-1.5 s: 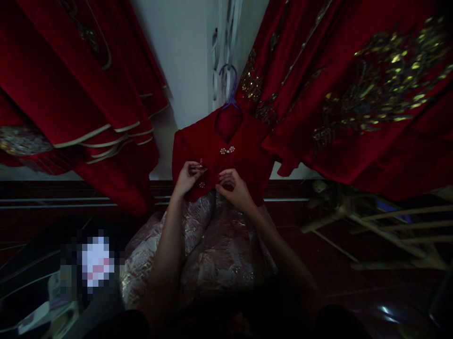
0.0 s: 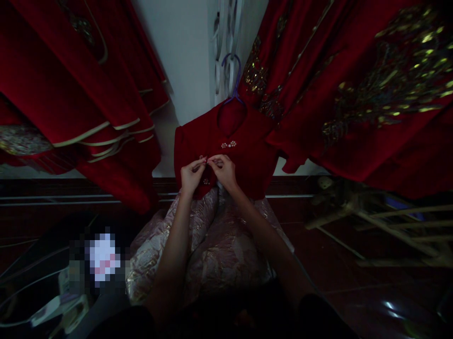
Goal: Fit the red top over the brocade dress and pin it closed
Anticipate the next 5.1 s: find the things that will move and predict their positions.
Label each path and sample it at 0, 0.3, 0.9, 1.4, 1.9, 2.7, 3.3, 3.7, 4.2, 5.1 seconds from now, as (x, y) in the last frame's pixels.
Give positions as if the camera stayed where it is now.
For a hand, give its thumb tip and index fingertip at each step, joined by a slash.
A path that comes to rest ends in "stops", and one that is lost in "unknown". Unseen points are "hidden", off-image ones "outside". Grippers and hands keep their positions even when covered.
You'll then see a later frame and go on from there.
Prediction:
left hand: (206, 163)/(206, 158) (206, 165)/(206, 161) (205, 178)/(209, 175) (207, 189)/(211, 182) (212, 183)/(210, 180) (211, 187)/(212, 185) (206, 185)/(210, 180) (211, 187)/(212, 182) (210, 187)/(210, 184) (216, 189)/(211, 185)
right hand: (210, 161)/(210, 160) (211, 160)/(212, 162) (236, 183)/(236, 179) (227, 186)/(225, 179) (223, 190)/(226, 187) (216, 183)/(219, 183) (221, 182)/(222, 178) (228, 174)/(227, 171) (216, 187)/(220, 183) (217, 186)/(219, 181)

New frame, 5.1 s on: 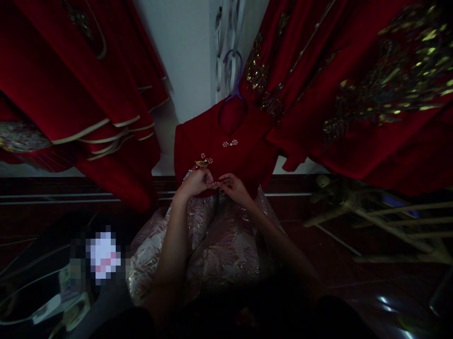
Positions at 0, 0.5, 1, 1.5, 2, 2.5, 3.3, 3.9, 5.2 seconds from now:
red top with flower clasps: (226, 151) (226, 152) (226, 153) (227, 153) (228, 156) (228, 156) (229, 130) (188, 171) (188, 171)
pink brocade dress: (214, 242) (214, 242) (214, 242) (214, 242) (214, 242) (214, 242) (214, 242) (220, 222) (223, 228)
left hand: (217, 187)/(212, 183) (204, 160)/(206, 162) (209, 162)/(210, 161) (220, 152)/(223, 151) (237, 145)/(235, 143) (234, 146)/(230, 145) (198, 132)/(195, 134) (194, 125)/(194, 128) (239, 165)/(236, 162)
right hand: (218, 185)/(220, 180) (228, 189)/(227, 184) (227, 192)/(226, 186) (237, 197)/(234, 191) (242, 197)/(239, 192) (232, 121)/(233, 113) (270, 127)/(271, 122) (272, 128)/(270, 128) (299, 148)/(295, 148)

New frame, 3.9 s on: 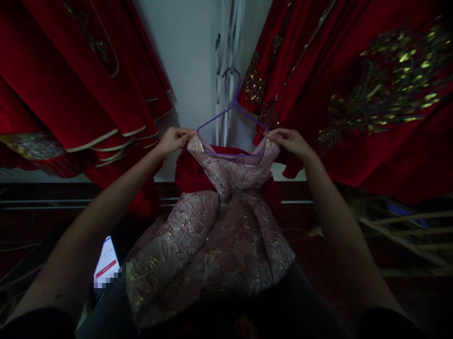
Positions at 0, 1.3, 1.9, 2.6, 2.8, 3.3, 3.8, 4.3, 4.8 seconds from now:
left hand: (196, 134)/(195, 136) (238, 171)/(235, 169) (225, 175)/(220, 174) (253, 171)/(252, 172) (246, 160)/(247, 162) (176, 146)/(178, 148) (183, 134)/(185, 136) (177, 139)/(179, 143) (175, 139)/(178, 141)
right hand: (269, 136)/(267, 136) (295, 156)/(291, 156) (296, 155)/(292, 155) (275, 124)/(272, 126) (270, 127)/(270, 129) (273, 125)/(273, 127) stops

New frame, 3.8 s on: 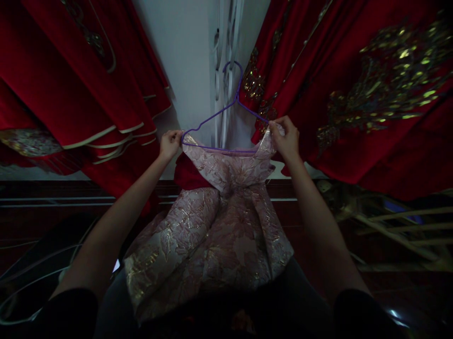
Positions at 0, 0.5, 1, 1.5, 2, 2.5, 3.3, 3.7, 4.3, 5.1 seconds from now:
red top with flower clasps: (188, 175) (188, 175) (188, 175) (188, 175) (192, 171) (181, 159) (201, 151) (198, 153) (198, 152) (213, 142)
left hand: (182, 132)/(184, 134) (177, 136)/(178, 140) (174, 136)/(177, 139) (189, 119)/(193, 128) (199, 155)/(195, 153) (180, 124)/(180, 124) (213, 119)/(214, 121) (209, 127)/(209, 130) unknown
right hand: (273, 123)/(272, 125) (273, 123)/(272, 124) (274, 123)/(272, 124) (273, 123)/(271, 125) (272, 123)/(270, 126) (271, 125)/(270, 127) (242, 137)/(249, 142) (226, 146)/(230, 149) (227, 139)/(231, 150) (249, 121)/(250, 117)

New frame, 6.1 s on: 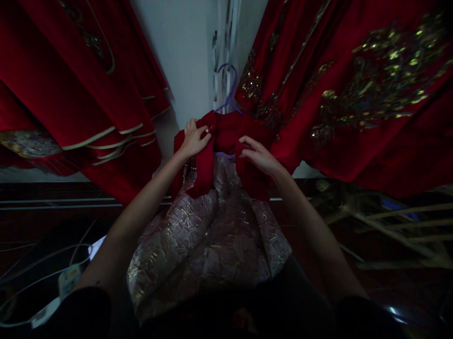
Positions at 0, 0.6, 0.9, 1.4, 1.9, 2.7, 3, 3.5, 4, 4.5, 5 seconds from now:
red top with flower clasps: (224, 144) (225, 152) (225, 152) (225, 154) (225, 154) (225, 156) (225, 155) (226, 155) (225, 157) stops
left hand: (209, 135)/(209, 135) (224, 161)/(226, 162) (224, 156)/(218, 157) (223, 158)/(223, 154) (226, 160)/(227, 156) (228, 161)/(226, 162) (231, 161)/(230, 161) (232, 156)/(230, 155) (221, 169)/(227, 167) (226, 168)/(230, 169) (227, 176)/(225, 177)
right hand: (242, 155)/(239, 148) (233, 159)/(236, 155) (233, 150)/(238, 146) (231, 156)/(232, 148) (232, 153)/(230, 150) (231, 156)/(230, 150) (231, 158)/(231, 150) (233, 168)/(241, 151) (240, 177)/(240, 177) (247, 170)/(247, 167) (230, 185)/(236, 177)

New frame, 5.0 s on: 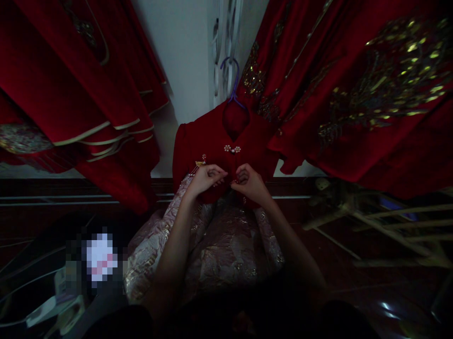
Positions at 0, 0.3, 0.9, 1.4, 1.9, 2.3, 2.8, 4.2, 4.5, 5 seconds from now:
left hand: (228, 174)/(225, 175) (209, 168)/(201, 159) (208, 165)/(206, 159) (207, 164)/(205, 161) (211, 179)/(211, 175) (212, 185)/(213, 184) (213, 182)/(212, 179) (214, 187)/(216, 185) (213, 185)/(215, 185) (211, 185)/(212, 181)
right hand: (231, 183)/(237, 175) (230, 183)/(232, 171) (211, 161)/(209, 157) (210, 160)/(207, 159) (228, 176)/(226, 173) (230, 181)/(230, 178) (224, 186)/(229, 185) (221, 183)/(220, 182) (220, 185)/(218, 184) (236, 172)/(234, 171)

